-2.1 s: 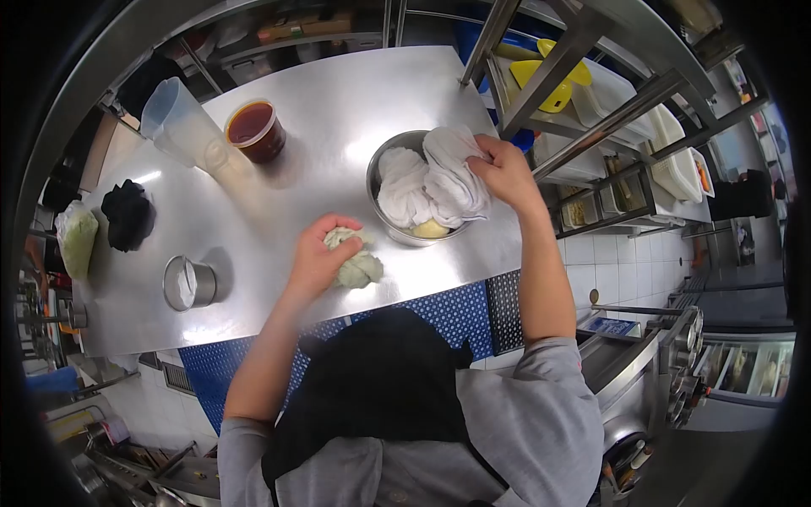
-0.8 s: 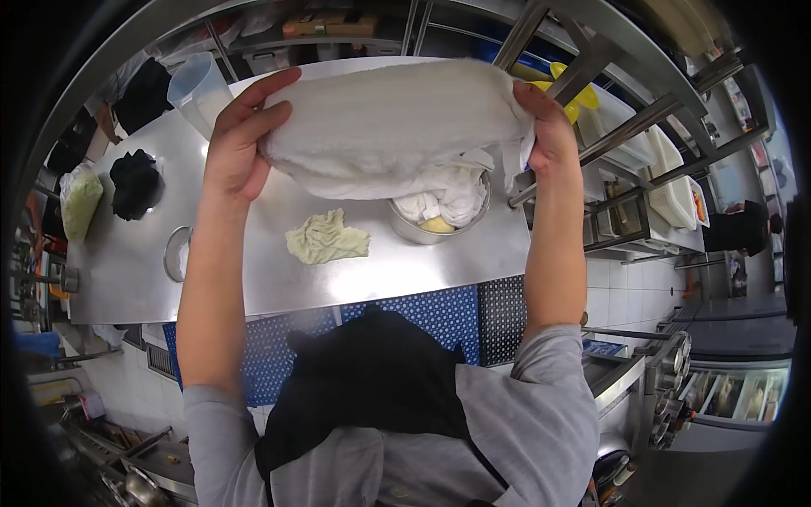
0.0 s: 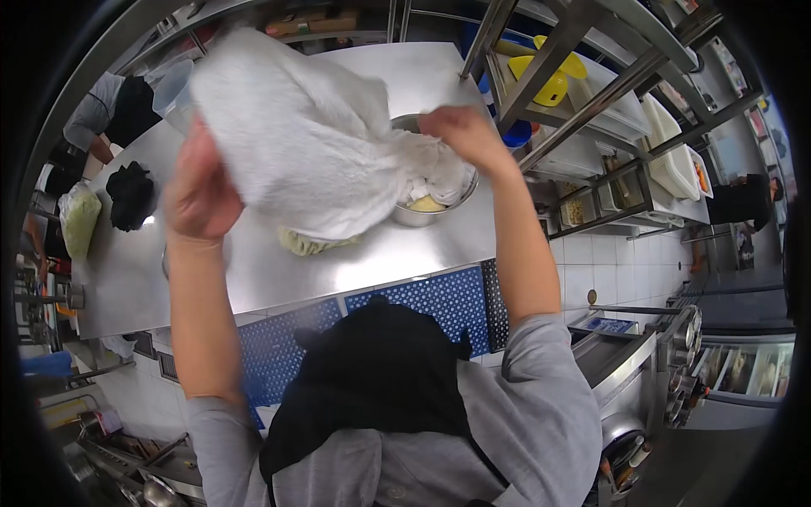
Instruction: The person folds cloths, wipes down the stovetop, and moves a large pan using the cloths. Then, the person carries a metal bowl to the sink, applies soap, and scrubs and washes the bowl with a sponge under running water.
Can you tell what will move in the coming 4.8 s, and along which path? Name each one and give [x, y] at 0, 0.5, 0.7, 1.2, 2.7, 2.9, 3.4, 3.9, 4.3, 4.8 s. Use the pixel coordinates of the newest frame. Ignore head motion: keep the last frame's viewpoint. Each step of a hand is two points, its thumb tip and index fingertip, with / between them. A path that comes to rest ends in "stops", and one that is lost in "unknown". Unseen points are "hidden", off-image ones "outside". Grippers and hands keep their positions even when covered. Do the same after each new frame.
white towel: [298, 133] [262, 163] [283, 175] [304, 191] [258, 170] [257, 178] [360, 161] [316, 238] [152, 357] [124, 391]
pale green cloth: [310, 242] [310, 242] [310, 242] [310, 242] [310, 242] [310, 242] [310, 242] [254, 286] [204, 381] [195, 420]
left hand: [186, 149]/[231, 91] [206, 143]/[225, 104] [214, 161]/[219, 136] [214, 202]/[213, 171] [183, 189]/[173, 158] [170, 185]/[161, 171] [275, 201]/[282, 191] [234, 272]/[237, 253] [185, 384]/[190, 369] [186, 420]/[187, 410]
right hand: [426, 117]/[425, 128] [323, 88]/[310, 100] [366, 64]/[361, 72] [405, 105]/[402, 96] [319, 114]/[325, 91] [344, 151]/[353, 117] [383, 132]/[364, 134] [341, 211]/[315, 206] [129, 323]/[129, 325] [107, 376]/[116, 375]

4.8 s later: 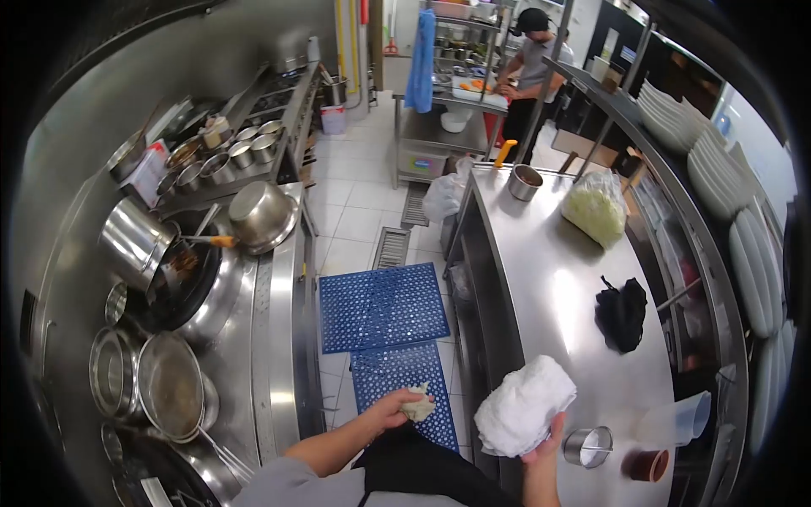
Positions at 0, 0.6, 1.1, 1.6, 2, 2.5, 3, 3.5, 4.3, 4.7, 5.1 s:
white towel: [523, 406] [537, 383] [435, 258] [407, 180] [383, 156] [331, 170] [337, 387] outside outside outside hidden
pale green cloth: [417, 404] [390, 393] [357, 312] [340, 239] [331, 231] [332, 306] [368, 378] outside [324, 258] [337, 189] [333, 161]
left hand: [420, 397]/[428, 393] [402, 394]/[401, 386] [360, 296]/[361, 298] [346, 227]/[344, 225] [335, 208]/[335, 212] [324, 289]/[329, 291] [360, 380]/[351, 393] outside [334, 252]/[292, 240] [322, 170]/[322, 170] [333, 157]/[331, 157]
right hand: [564, 414]/[537, 388] [555, 385]/[536, 366] [441, 244]/[427, 237] [408, 165]/[400, 170] [384, 139]/[377, 146] [329, 154]/[324, 170] [335, 383]/[335, 393] [345, 375]/[342, 383] [318, 243]/[313, 245] [334, 176]/[334, 176] [329, 142]/[319, 141]

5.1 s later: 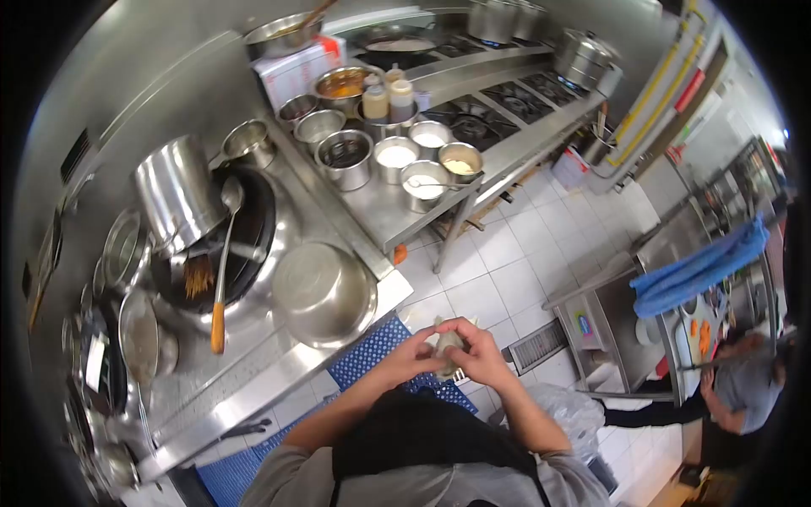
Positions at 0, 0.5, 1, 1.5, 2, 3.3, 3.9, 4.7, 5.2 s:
pale green cloth: [447, 347] [535, 287] [583, 236] [596, 210] [590, 169] [497, 131] [490, 112] [499, 118] [498, 120]
purple cloth: [422, 99] [422, 99] [422, 99] [422, 99] [422, 99] [412, 97] [484, 89] [517, 116] [513, 115]
left hand: [439, 364]/[444, 350] [503, 248]/[517, 269] [556, 207]/[558, 215] [569, 190]/[568, 185] [572, 164]/[571, 159] [486, 125]/[479, 132] [480, 95]/[480, 96] [497, 104]/[493, 105] [504, 112]/[499, 112]
right hand: [452, 350]/[442, 332] [561, 269]/[560, 263] [609, 223]/[607, 225] [629, 212]/[633, 217] [608, 185]/[609, 179] [414, 99]/[411, 96] [484, 66]/[482, 66] [530, 91]/[530, 93] [520, 102]/[514, 110]

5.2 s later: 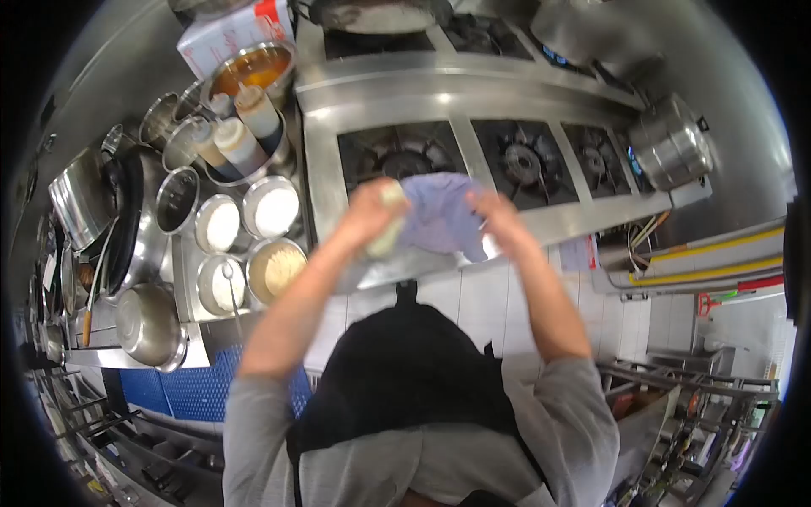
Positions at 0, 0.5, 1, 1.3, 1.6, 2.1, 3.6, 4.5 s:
pale green cloth: [387, 222] [363, 114] [279, 4] [274, 15] [280, 12] [281, 12] [296, 10] [290, 26]
purple cloth: [441, 213] [484, 99] [503, 41] [500, 29] [496, 15] [484, 12] [458, 6] [464, 8]
left hand: [409, 209]/[406, 201] [363, 89]/[368, 88] [293, 3]/[284, 7] [277, 4]/[270, 10] [273, 5]/[276, 1] [276, 8]/[270, 5] outside/[297, 4] [286, 17]/[289, 22]
right hand: [466, 196]/[460, 198] [539, 88]/[497, 77] [537, 36]/[508, 28] [524, 24]/[506, 21] [509, 10]/[502, 4] [491, 4]/[488, 2] outside outside

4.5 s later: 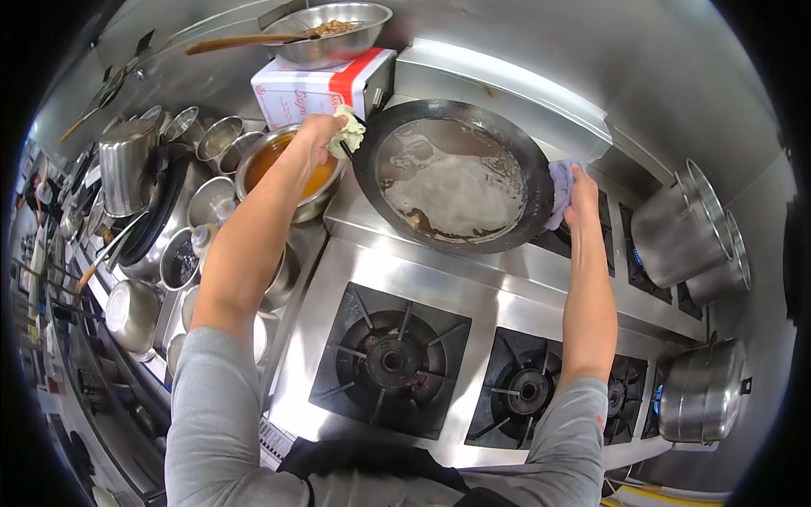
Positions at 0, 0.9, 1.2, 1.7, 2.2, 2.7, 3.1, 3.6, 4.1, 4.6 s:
pale green cloth: [346, 132] [318, 157] [318, 151] [307, 163] [240, 185] [129, 252] [70, 313] [55, 380] [53, 379] [45, 331]
purple cloth: [560, 193] [575, 211] [580, 203] [579, 204] [569, 198] [472, 168] [275, 181] [129, 249] [86, 266] [75, 242]
large black two-handled wok: [454, 176] [447, 204] [451, 197] [444, 206] [400, 219] [257, 259] [142, 301] [92, 350] [75, 342] [63, 300]
left hand: [345, 118]/[349, 123] [317, 139]/[324, 139] [317, 131]/[326, 134] [305, 142]/[316, 142] [230, 165]/[246, 161] [111, 238]/[122, 229] [57, 305]/[63, 294] [45, 374]/[50, 370] [45, 374]/[47, 368] [39, 326]/[41, 321]
right hand: [574, 165]/[563, 163] [588, 180]/[574, 178] [593, 175]/[578, 172] [591, 175]/[576, 172] [581, 162]/[562, 158] [472, 127]/[448, 129] [258, 130]/[240, 140] [114, 225]/[109, 233] [76, 250]/[75, 254] [67, 226]/[67, 230]

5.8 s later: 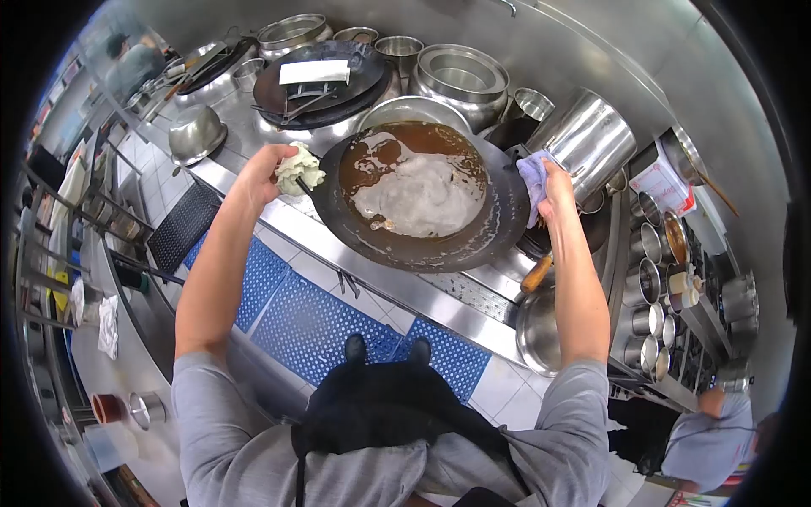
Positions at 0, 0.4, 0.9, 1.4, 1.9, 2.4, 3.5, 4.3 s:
pale green cloth: [299, 170] [300, 155] [302, 152] [303, 152] [306, 154] [313, 165] [446, 157] [708, 263]
purple cloth: [535, 181] [532, 183] [536, 176] [541, 168] [545, 153] [539, 98] [666, 308] [736, 392]
large black two-handled wok: [421, 196] [414, 189] [415, 183] [416, 180] [423, 172] [432, 156] [575, 290] [715, 347]
left hand: [295, 150]/[302, 152] [298, 136]/[308, 139] [302, 134]/[311, 139] [306, 132]/[315, 137] [306, 133]/[315, 140] [308, 145]/[322, 147] [455, 123]/[462, 132] [718, 253]/[716, 256]
right hand: [543, 158]/[532, 156] [541, 162]/[530, 158] [546, 155]/[533, 151] [549, 149]/[535, 146] [549, 135]/[534, 133] [535, 87]/[521, 89] [685, 300]/[680, 290] [745, 390]/[746, 382]

